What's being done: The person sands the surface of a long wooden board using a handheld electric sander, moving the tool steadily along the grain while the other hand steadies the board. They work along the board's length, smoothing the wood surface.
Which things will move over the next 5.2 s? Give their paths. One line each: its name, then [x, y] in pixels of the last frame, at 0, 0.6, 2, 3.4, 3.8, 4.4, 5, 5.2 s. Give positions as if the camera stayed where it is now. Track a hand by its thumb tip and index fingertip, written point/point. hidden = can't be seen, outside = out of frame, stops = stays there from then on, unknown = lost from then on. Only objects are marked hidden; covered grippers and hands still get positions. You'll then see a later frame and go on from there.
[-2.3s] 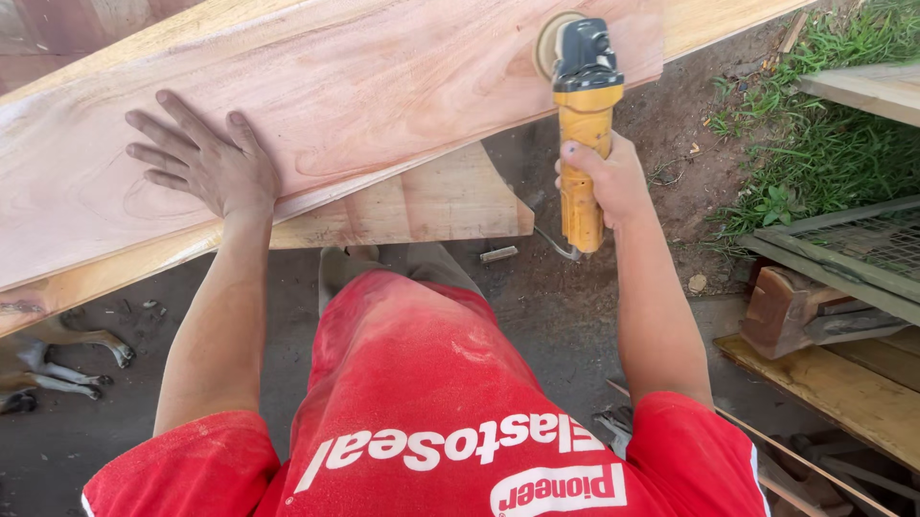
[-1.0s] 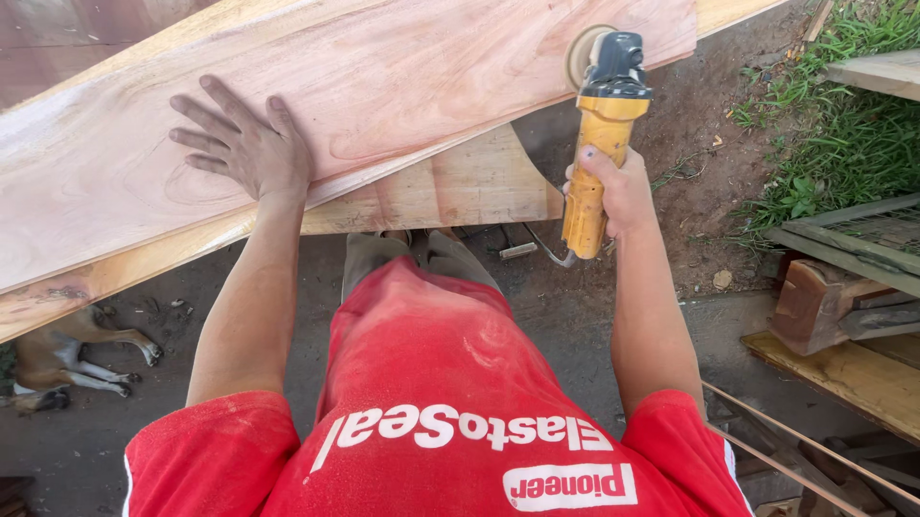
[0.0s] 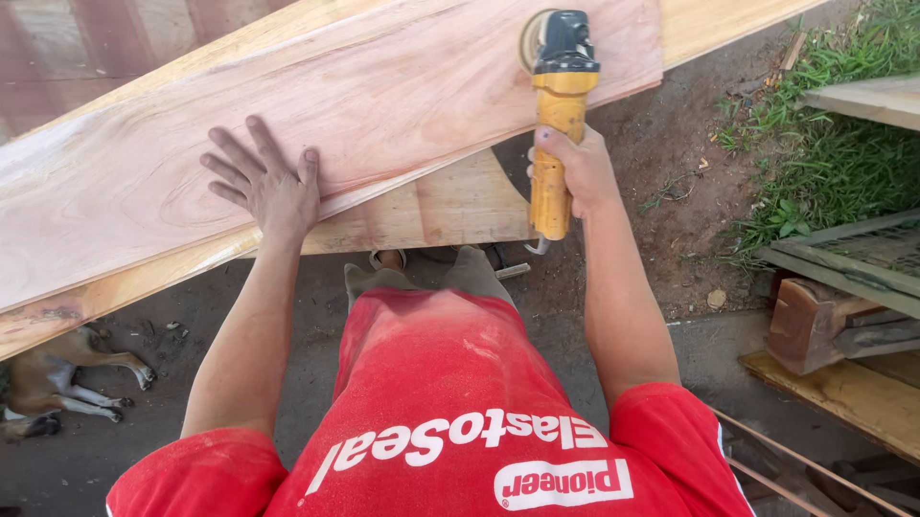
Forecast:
yellow and black electric sander: [559, 115] [595, 92] [457, 136] [500, 125] [350, 170] [338, 154] [546, 87] [539, 121]
left hand: [320, 149]/[251, 111] [365, 173]/[257, 114] [229, 114]/[166, 101] unknown
right hand: [539, 135]/[540, 132] [571, 116]/[567, 116] [455, 166]/[457, 153] [489, 146]/[491, 147] [350, 200]/[359, 189] [328, 182]/[340, 171] [520, 89]/[519, 99] [511, 134]/[512, 134]

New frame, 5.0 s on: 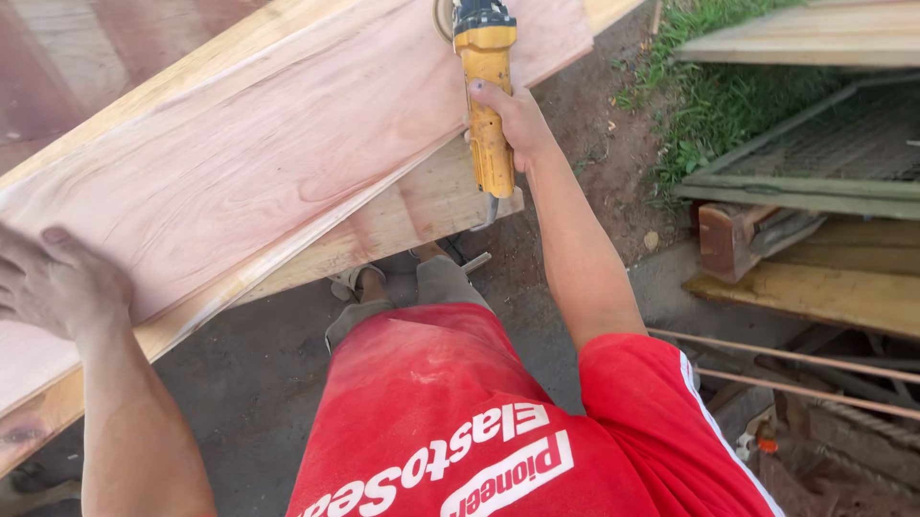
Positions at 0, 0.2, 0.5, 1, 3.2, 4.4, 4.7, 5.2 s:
yellow and black electric sander: [487, 75] [486, 108] [439, 177] [534, 110] hidden [596, 307] [588, 306] [577, 317]
long pinkish wooden board: [208, 187] [208, 187] [208, 187] [208, 187] [137, 205] [242, 157] [163, 122] [159, 72]
right hand: [466, 81]/[463, 91] [466, 124]/[462, 126] [437, 202]/[433, 176] [519, 125]/[513, 125] [470, 152]/[448, 144] [614, 295]/[596, 283] [606, 292]/[587, 279] [596, 304]/[577, 291]

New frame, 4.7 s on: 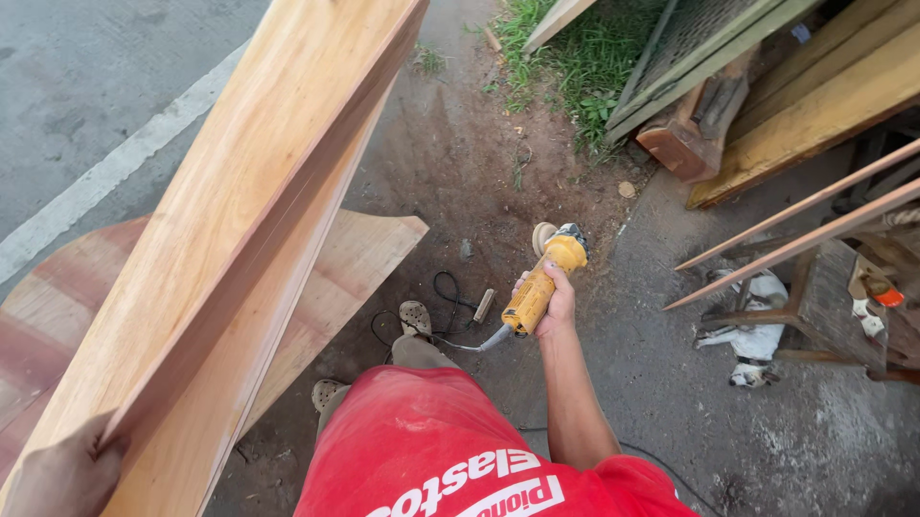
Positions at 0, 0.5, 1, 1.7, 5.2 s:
yellow and black electric sander: [546, 277] [544, 292] [558, 309] [537, 312] [264, 266]
long pinkish wooden board: [172, 359] [147, 325] [159, 390] [154, 470] [186, 427]
left hand: [129, 439]/[126, 405] [81, 416]/[73, 421] [50, 402]/[44, 434] [51, 485]/[53, 509] unknown
right hand: [549, 255]/[532, 257] [547, 271]/[532, 272] [560, 287]/[545, 289] [542, 294]/[523, 297] [260, 288]/[270, 278]

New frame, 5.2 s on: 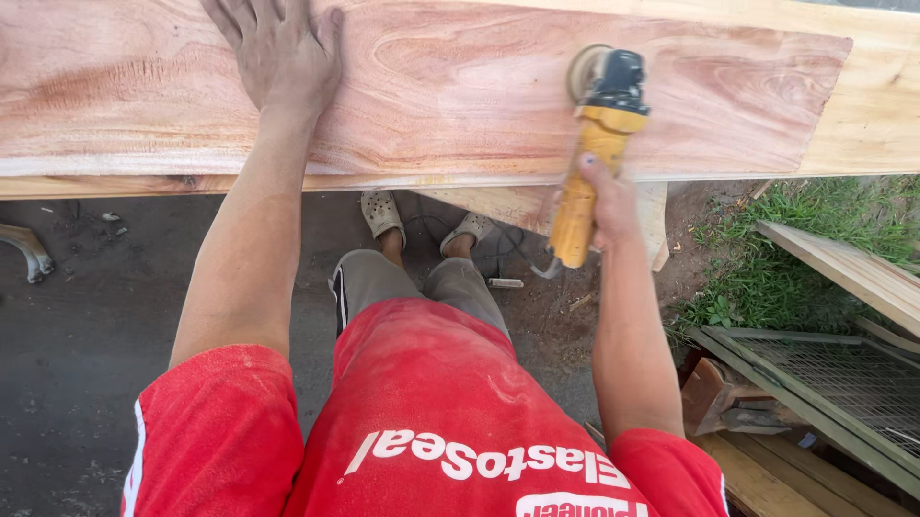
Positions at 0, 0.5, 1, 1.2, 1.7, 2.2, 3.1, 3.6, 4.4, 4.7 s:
yellow and black electric sander: [599, 146] [582, 120] [583, 160] [543, 156] [642, 167] [570, 165] [510, 164] [600, 159] [487, 120] [597, 105]
right hand: [576, 155]/[576, 149] [558, 121]/[554, 119] [565, 165]/[560, 153] [527, 176]/[524, 169] [627, 179]/[618, 179] [553, 184]/[551, 181] [498, 189]/[497, 176] [583, 175]/[581, 173] [475, 146]/[476, 132] [582, 126]/[577, 126]

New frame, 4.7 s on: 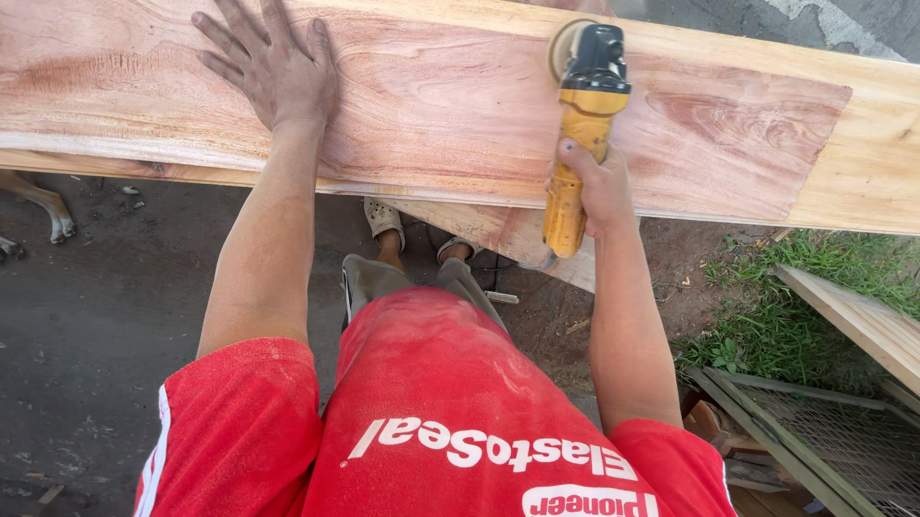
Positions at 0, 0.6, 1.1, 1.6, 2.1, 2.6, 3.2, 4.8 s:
yellow and black electric sander: [585, 129] [588, 160] [711, 155] [662, 154] [738, 170] [767, 165] [679, 168] [517, 256]
left hand: [314, 22]/outside [310, 9]/outside [449, 86]/[410, 25] [437, 83]/[396, 22] stops
right hand: [567, 148]/[565, 147] [568, 178]/[567, 167] [695, 159]/[685, 160] [649, 165]/[642, 158] [734, 170]/[716, 167] [766, 164]/[745, 159] [665, 180]/[660, 170] [496, 275]/[501, 267]

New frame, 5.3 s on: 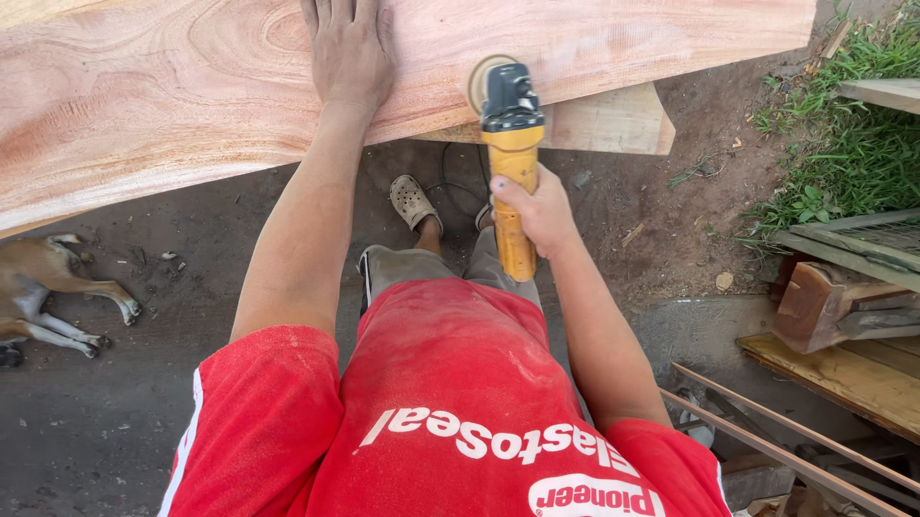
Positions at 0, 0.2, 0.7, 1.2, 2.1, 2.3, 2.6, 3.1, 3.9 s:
yellow and black electric sander: [512, 161] [529, 148] [686, 111] [625, 138] [752, 105] [707, 122] [727, 131] [743, 113] [754, 88]
right hand: [498, 181]/[499, 172] [511, 168]/[513, 165] [672, 118]/[664, 122] [614, 160]/[612, 145] [738, 116]/[721, 116] [699, 138]/[687, 130] [715, 144]/[702, 139] [725, 128]/[715, 124] [740, 99]/[728, 102]

